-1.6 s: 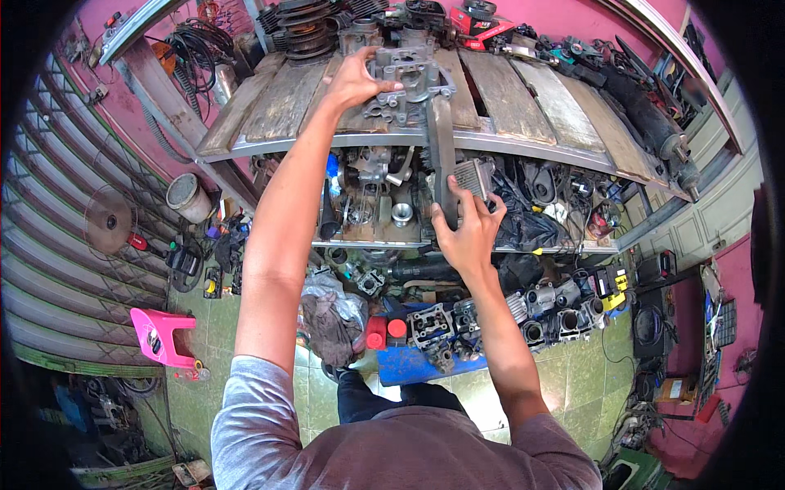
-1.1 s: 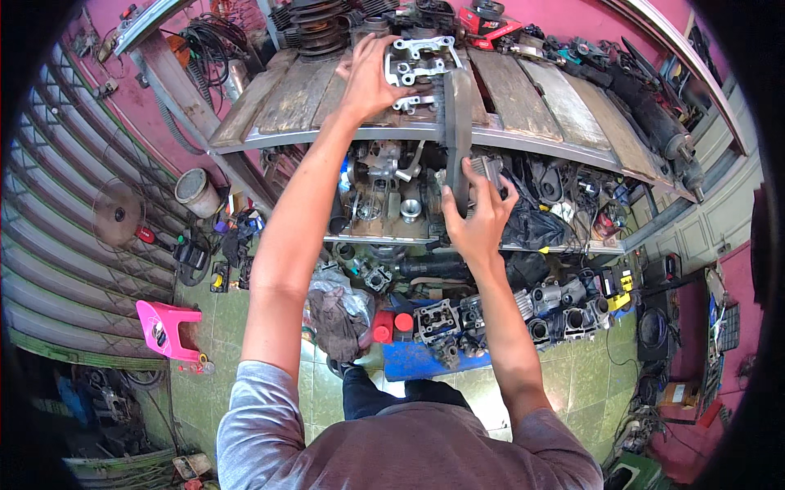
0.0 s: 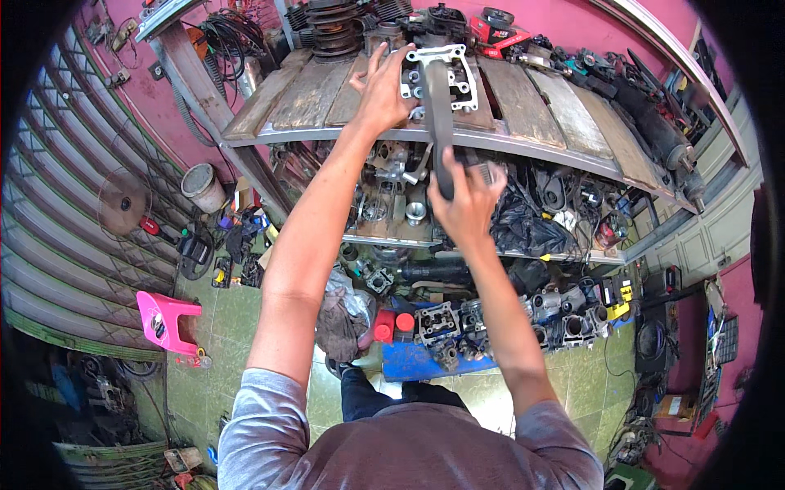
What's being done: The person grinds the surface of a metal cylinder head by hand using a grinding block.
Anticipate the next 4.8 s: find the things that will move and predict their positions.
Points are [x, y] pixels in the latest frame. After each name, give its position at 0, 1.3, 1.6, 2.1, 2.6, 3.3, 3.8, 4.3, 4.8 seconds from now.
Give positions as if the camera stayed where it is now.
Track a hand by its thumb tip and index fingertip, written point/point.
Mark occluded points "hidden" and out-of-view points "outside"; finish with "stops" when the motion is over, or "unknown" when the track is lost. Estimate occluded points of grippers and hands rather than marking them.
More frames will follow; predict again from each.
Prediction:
long dark grey grinding block: [439, 129] [454, 72] [440, 113] [456, 104] [446, 95] [442, 127] [455, 94] [451, 90] [441, 124]
right hand: [436, 173]/[448, 144] [446, 115]/[461, 91] [439, 164]/[452, 132] [448, 158]/[462, 128] [441, 149]/[455, 118] [436, 171]/[450, 140] [446, 132]/[463, 105] [444, 138]/[457, 109] [440, 179]/[450, 150]

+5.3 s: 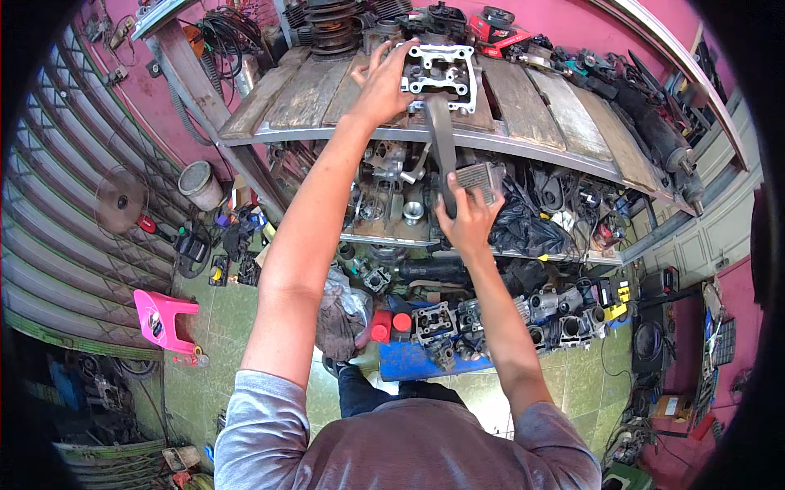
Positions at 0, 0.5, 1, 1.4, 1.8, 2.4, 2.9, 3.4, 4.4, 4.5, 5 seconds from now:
long dark grey grinding block: [444, 154] [454, 176] [492, 126] [485, 136] [485, 135] [450, 141] [441, 145] [427, 149] [448, 147] [448, 147] [453, 163]
right hand: [443, 197]/[452, 172] [452, 213]/[462, 189] [472, 173]/[491, 151] [472, 170]/[487, 148] [472, 171]/[488, 151] [443, 190]/[456, 163] [440, 195]/[449, 172] [436, 199]/[437, 176] [449, 194]/[457, 172] [447, 194]/[454, 173] [451, 203]/[459, 182]

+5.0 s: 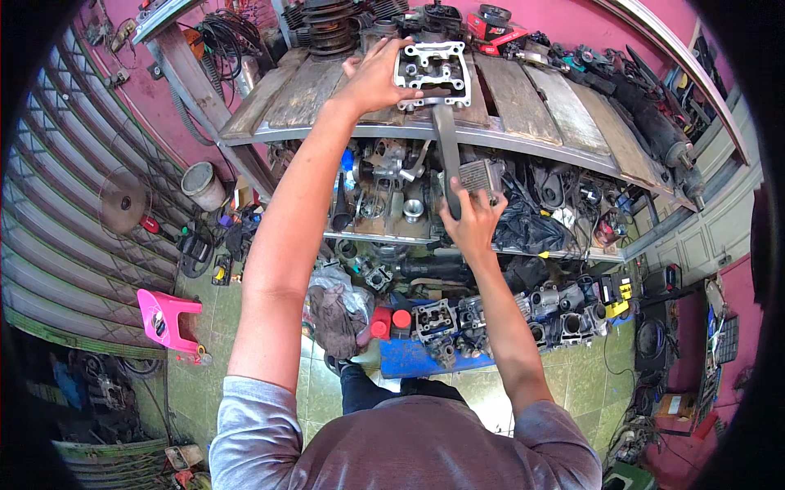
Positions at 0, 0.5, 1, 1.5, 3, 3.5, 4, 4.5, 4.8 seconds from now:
long dark grey grinding block: [449, 159] [470, 162] [477, 139] [484, 113] [477, 89] [478, 95] [489, 100] [492, 104] [494, 108]
right hand: [448, 199]/[455, 177] [456, 200]/[469, 180] [456, 180]/[473, 161] [465, 158]/[482, 137] [468, 109]/[482, 96] [471, 112]/[484, 89] [484, 119]/[496, 101] [492, 122]/[503, 107] [477, 102]/[482, 59]

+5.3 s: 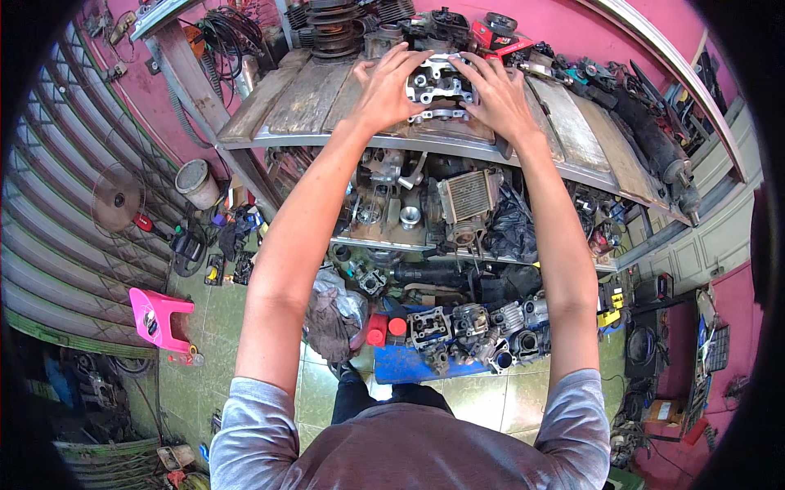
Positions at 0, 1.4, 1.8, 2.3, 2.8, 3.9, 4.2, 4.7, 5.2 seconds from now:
silver metal cylinder head: [439, 88] [262, 104] [262, 104] [275, 101] [282, 103] [276, 96] [277, 93] [280, 87] [282, 80]
left hand: [429, 106]/[434, 53] [247, 115]/[255, 85] [244, 116]/[251, 88] [259, 101]/[268, 72] [264, 105]/[270, 82] [251, 112]/[255, 99] [253, 108]/[260, 93] [252, 101]/[265, 77] [260, 88]/[266, 71]
right hand: [467, 102]/[453, 57] [296, 109]/[272, 86] [292, 106]/[268, 86] [296, 97]/[280, 76] [294, 102]/[289, 83] [299, 107]/[293, 95] [303, 100]/[288, 76] [301, 90]/[289, 65] [305, 86]/[293, 60]

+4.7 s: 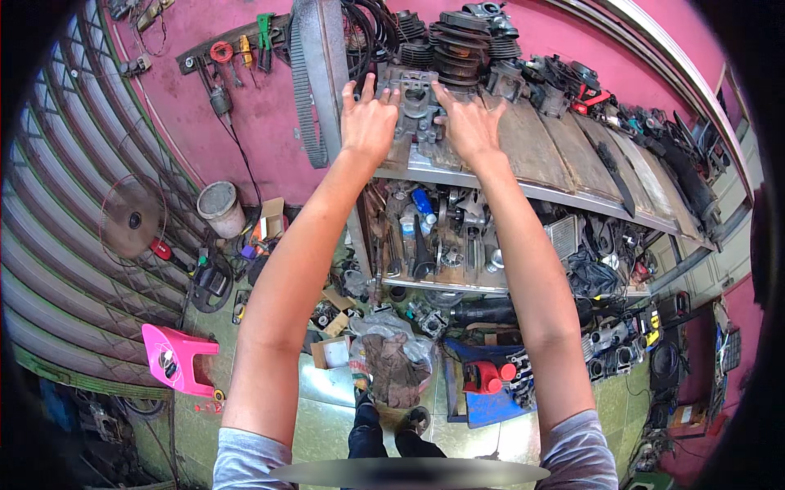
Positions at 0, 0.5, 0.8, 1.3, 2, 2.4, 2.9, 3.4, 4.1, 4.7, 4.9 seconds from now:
silver metal cylinder head: [417, 105] [411, 96] [413, 93] [414, 87] [412, 77] stops
left hand: [378, 114]/[394, 88] [383, 100]/[388, 81] [382, 96]/[388, 76] [388, 87]/[390, 72] [390, 77]/[392, 66] [387, 75]/[396, 62] [386, 73]/[395, 61] [389, 72]/[395, 59] [389, 73]/[396, 61] [388, 84]/[390, 66] [389, 83]/[392, 75]
right hand: [442, 115]/[434, 81] [439, 110]/[428, 76] [438, 107]/[428, 74] [438, 99]/[429, 67] [434, 89]/[427, 64] [434, 87]/[429, 60] [434, 86]/[429, 58] [431, 85]/[426, 60] [437, 88]/[428, 61] [439, 94]/[431, 80] [438, 93]/[433, 77]

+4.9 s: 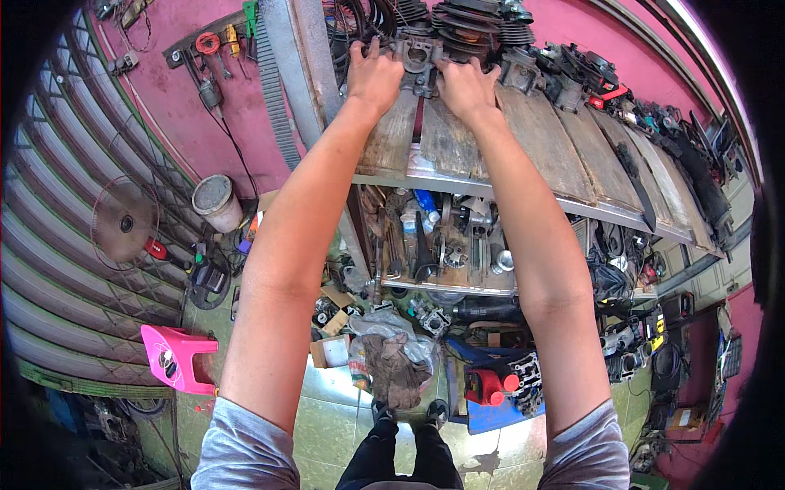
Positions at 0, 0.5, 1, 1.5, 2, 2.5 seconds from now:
left hand: [388, 74]/[392, 64] [419, 97]/[416, 95] [448, 228]/[446, 223] [449, 333]/[451, 325] [495, 361]/[495, 360] [528, 381]/[527, 380]
right hand: [444, 84]/[439, 66] [444, 98]/[444, 94] [472, 232]/[470, 220] [460, 334]/[459, 321] [503, 364]/[502, 354] [537, 384]/[536, 373]

